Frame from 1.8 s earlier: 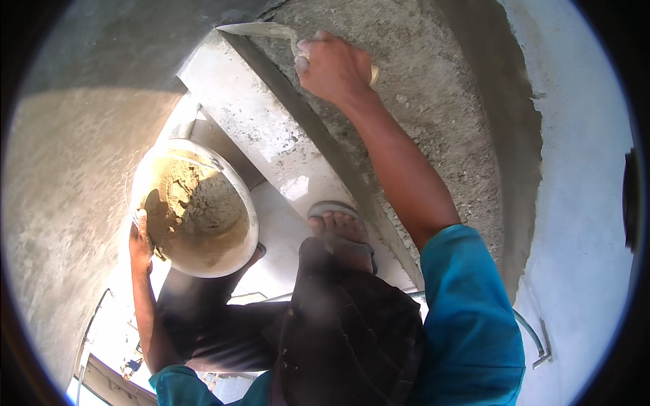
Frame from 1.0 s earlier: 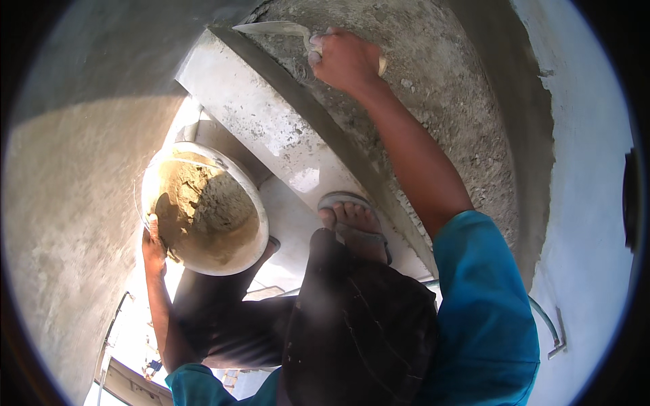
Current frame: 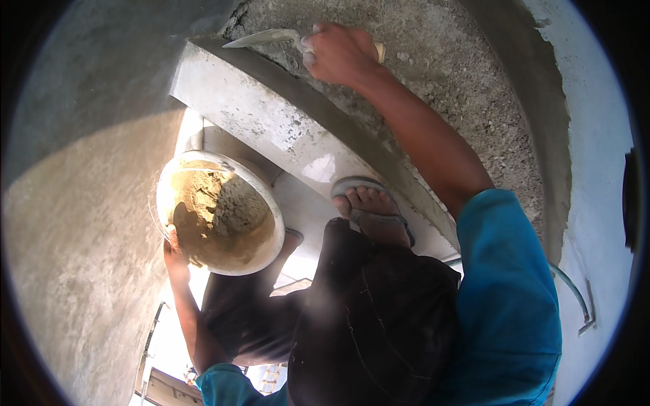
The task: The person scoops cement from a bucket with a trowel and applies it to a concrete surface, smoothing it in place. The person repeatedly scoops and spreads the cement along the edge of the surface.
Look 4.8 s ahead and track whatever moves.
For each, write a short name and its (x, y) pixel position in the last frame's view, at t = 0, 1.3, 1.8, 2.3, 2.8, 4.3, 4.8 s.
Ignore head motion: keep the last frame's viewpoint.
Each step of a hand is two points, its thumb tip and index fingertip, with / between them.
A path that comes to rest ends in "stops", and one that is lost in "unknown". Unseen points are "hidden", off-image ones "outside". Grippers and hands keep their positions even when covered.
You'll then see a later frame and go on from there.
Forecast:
metal trowel with wooden handle: (279, 36) (415, 156) (419, 168) (429, 185) (430, 176) (434, 193) (436, 191)
white cement bucket with wire handle: (220, 213) (205, 206) (201, 201) (190, 195) (193, 196) (192, 198) (200, 200)
left hand: (170, 228)/(176, 226) (157, 227)/(171, 217) (157, 217)/(168, 214) (147, 212)/(158, 215) (150, 215)/(161, 211) (148, 209)/(155, 211) (151, 221)/(163, 210)
right hand: (311, 57)/(314, 50) (429, 182)/(433, 174) (432, 197)/(433, 189) (448, 215)/(448, 206) (443, 201)/(444, 194) (449, 224)/(448, 213) (453, 224)/(453, 215)

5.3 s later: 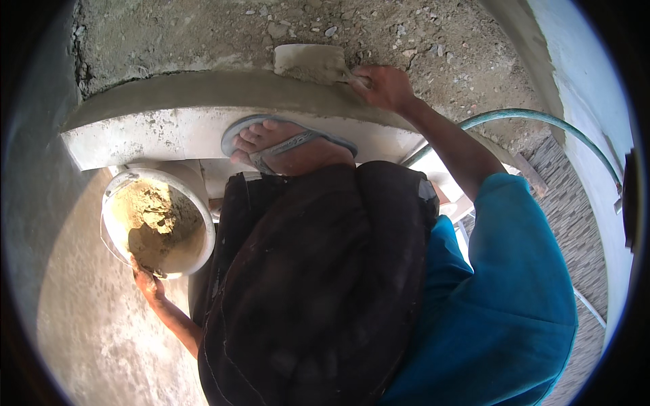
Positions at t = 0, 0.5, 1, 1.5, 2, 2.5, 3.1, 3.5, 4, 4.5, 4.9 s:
metal trowel with wooden handle: (321, 65) (327, 91) (136, 217) (400, 75) (415, 100) (401, 98) (388, 82) (386, 73) (387, 83) (385, 89) (372, 77)
right hand: (352, 85)/(355, 74) (367, 117)/(367, 103) (197, 215)/(181, 200) (420, 105)/(425, 99) (432, 126)/(434, 116) (423, 127)/(426, 121) (420, 111)/(420, 102) (413, 93)/(412, 84) (412, 101)/(409, 91) (413, 109)/(411, 102) (399, 99)/(398, 89)

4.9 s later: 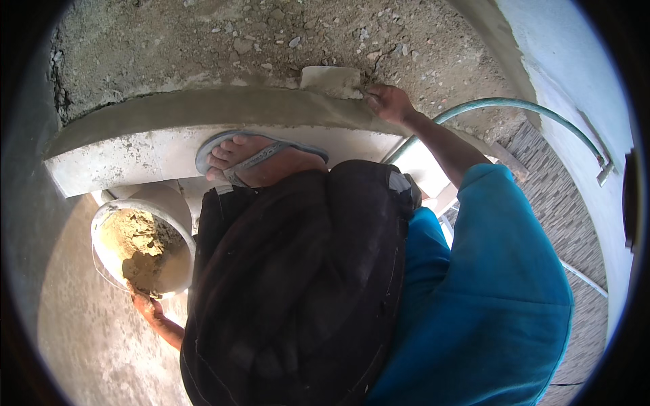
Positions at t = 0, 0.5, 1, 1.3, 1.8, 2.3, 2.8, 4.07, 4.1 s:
metal trowel with wooden handle: (339, 82) (335, 79) (351, 102) (357, 109) (105, 192) (125, 208) (144, 336) (410, 224) (406, 218)
white cement bucket with wire handle: (143, 247) (143, 247) (144, 246) (144, 245) (158, 230) (170, 236) (165, 226) (228, 344) (237, 349)
right hand: (368, 101)/(366, 92) (363, 95)/(362, 87) (381, 122)/(382, 116) (390, 128)/(390, 124) (168, 215)/(154, 196) (177, 232)/(164, 208) (197, 367)/(198, 340) (397, 218)/(395, 221) (394, 210)/(391, 214)

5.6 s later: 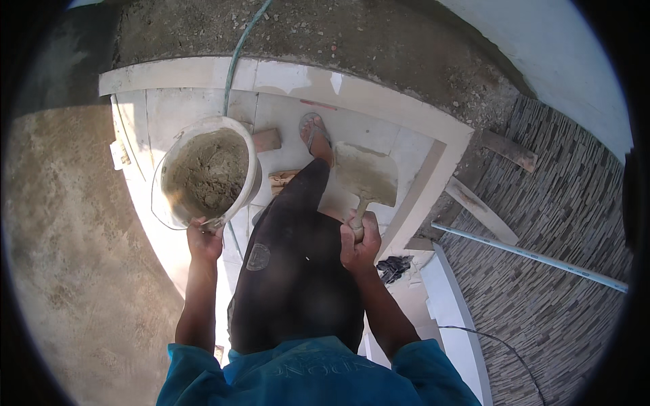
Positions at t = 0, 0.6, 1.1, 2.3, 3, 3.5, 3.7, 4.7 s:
metal trowel with wooden handle: (364, 181) (403, 43) (297, 29) (239, 44) (233, 50) (227, 50) (226, 48) (220, 49)
white cement bucket with wire handle: (209, 175) (228, 144) (237, 158) (238, 166) (254, 169) (258, 168) (259, 168) (254, 169)
left hand: (204, 217)/(208, 214) (223, 198)/(225, 189) (233, 201)/(232, 197) (234, 202)/(228, 195) (246, 201)/(233, 199) stops
right hand: (344, 224)/(352, 213) (410, 84)/(417, 86) (310, 41)/(317, 44) (254, 51)/(259, 51) (252, 55)/(254, 54) (242, 54)/(248, 56) (237, 53)/(244, 54) (241, 54)/(241, 51)

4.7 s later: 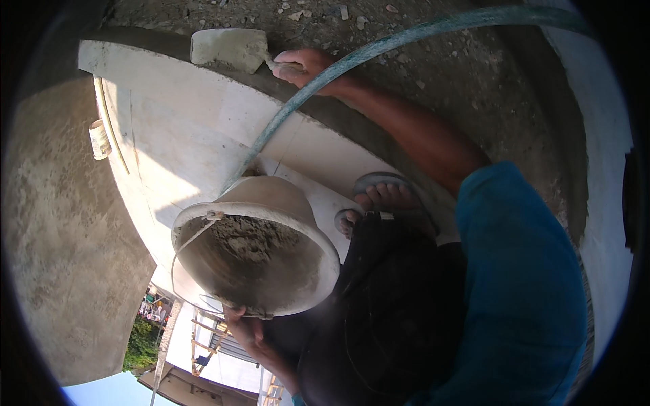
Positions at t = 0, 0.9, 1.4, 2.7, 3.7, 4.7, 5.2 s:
metal trowel with wooden handle: (239, 52) (271, 56) (271, 68) (292, 55) (316, 69) (333, 80) (343, 100)
white cement bucket with wire handle: (255, 253) (253, 251) (249, 246) (250, 244) (241, 233) (227, 230) (245, 232)
left hand: (243, 311)/(229, 284) (241, 307)/(227, 280) (236, 303)/(224, 278) (239, 302)/(226, 276) (231, 289)/(225, 272) (215, 287)/(207, 269) (224, 286)/(214, 266)
right hand: (273, 74)/(276, 62) (303, 80)/(303, 75) (316, 89)/(314, 87) (320, 76)/(324, 76) (340, 90)/(343, 81) (361, 101)/(361, 98) (379, 132)/(375, 116)

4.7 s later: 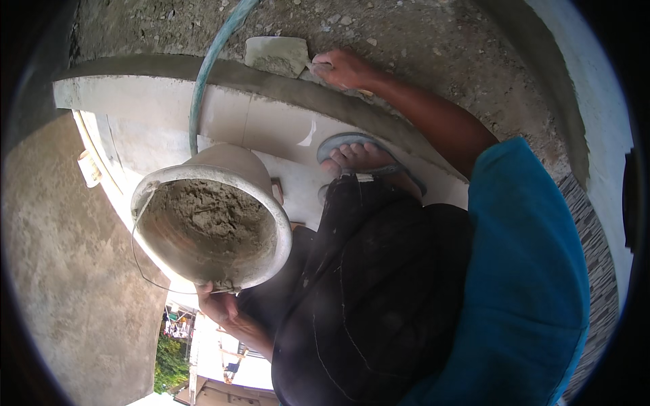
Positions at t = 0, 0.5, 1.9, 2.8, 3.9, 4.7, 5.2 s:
metal trowel with wooden handle: (283, 58) (289, 72) (270, 56) (254, 63) (213, 53) (235, 47) (244, 54)
white cement bucket with wire handle: (211, 223) (229, 222) (230, 222) (233, 222) (247, 222) (241, 222) (235, 221)
left hand: (208, 281)/(199, 265) (215, 278)/(205, 261) (226, 281)/(219, 261) (222, 277)/(216, 263) (239, 283)/(226, 262) (235, 281)/(226, 262) (230, 279)/(224, 263)
right hand: (313, 71)/(316, 69) (330, 93)/(327, 80) (297, 67)/(300, 66) (285, 82)/(293, 71) (249, 61)/(260, 70) (264, 55)/(271, 62) (270, 69)/(276, 61)

